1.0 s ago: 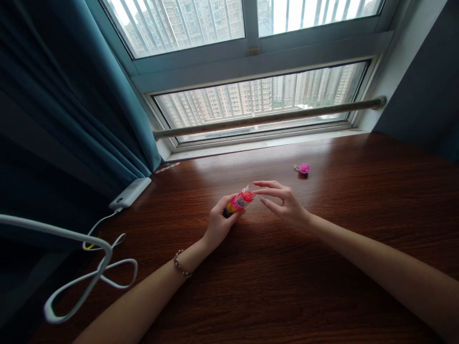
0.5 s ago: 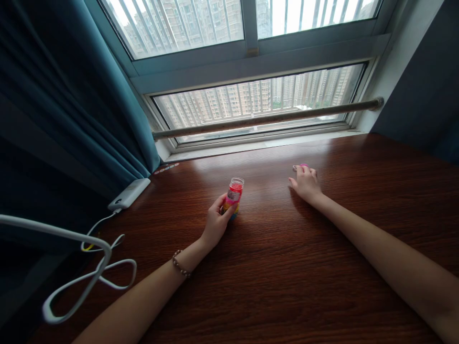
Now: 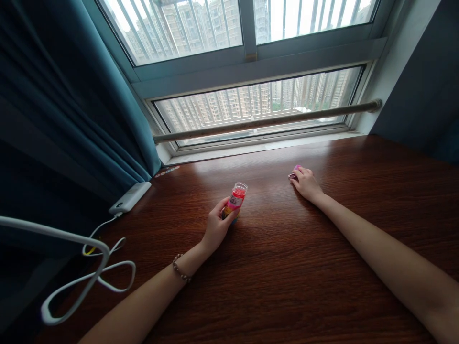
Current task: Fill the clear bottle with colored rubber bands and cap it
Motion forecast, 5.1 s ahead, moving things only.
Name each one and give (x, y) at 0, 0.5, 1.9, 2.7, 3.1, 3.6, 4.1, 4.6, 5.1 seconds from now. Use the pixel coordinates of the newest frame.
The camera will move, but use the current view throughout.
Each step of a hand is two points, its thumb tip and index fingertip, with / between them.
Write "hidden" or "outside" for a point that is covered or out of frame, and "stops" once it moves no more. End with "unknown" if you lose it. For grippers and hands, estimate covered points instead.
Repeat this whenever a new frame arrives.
clear bottle of colored rubber bands: (235, 201) (236, 203) (241, 212) (243, 213) (241, 210) (240, 210) (241, 212) (243, 214) (243, 204)
pink bottle cap with loop: (298, 170) (291, 173) (259, 201) (261, 202) (258, 200) (258, 199) (258, 202) (260, 204) (259, 198)
left hand: (237, 210)/(235, 199) (239, 212)/(237, 200) (246, 220)/(245, 205) (246, 221)/(244, 206) (245, 219)/(243, 205) (244, 218)/(242, 204) (245, 219)/(243, 205) (246, 221)/(244, 205) (242, 216)/(234, 199)
right hand: (292, 179)/(291, 173) (286, 176)/(296, 175) (263, 205)/(256, 195) (260, 207)/(256, 197) (261, 207)/(257, 188) (261, 202)/(259, 187) (261, 205)/(256, 194) (257, 204)/(258, 207) (259, 208)/(254, 194)

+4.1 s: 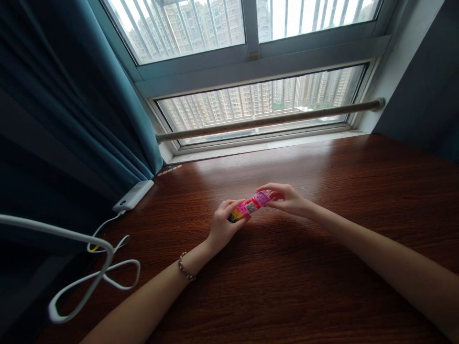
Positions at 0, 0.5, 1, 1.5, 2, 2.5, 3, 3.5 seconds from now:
clear bottle of colored rubber bands: (244, 209) (246, 212) (246, 202) (250, 205) (294, 168) stops
pink bottle cap with loop: (262, 199) (264, 201) (263, 195) (265, 191) (296, 153) stops
left hand: (248, 216)/(246, 202) (249, 218)/(247, 203) (245, 214)/(238, 196) (249, 219)/(243, 203) (253, 222)/(247, 202) (251, 220)/(248, 205) (251, 219)/(249, 205) (246, 219)/(248, 216)
right hand: (265, 202)/(259, 191) (261, 201)/(261, 205) (262, 205)/(258, 191) (256, 210)/(257, 195) (290, 169)/(293, 158) (298, 169)/(299, 159) (296, 177)/(297, 157) (304, 159)/(312, 149)

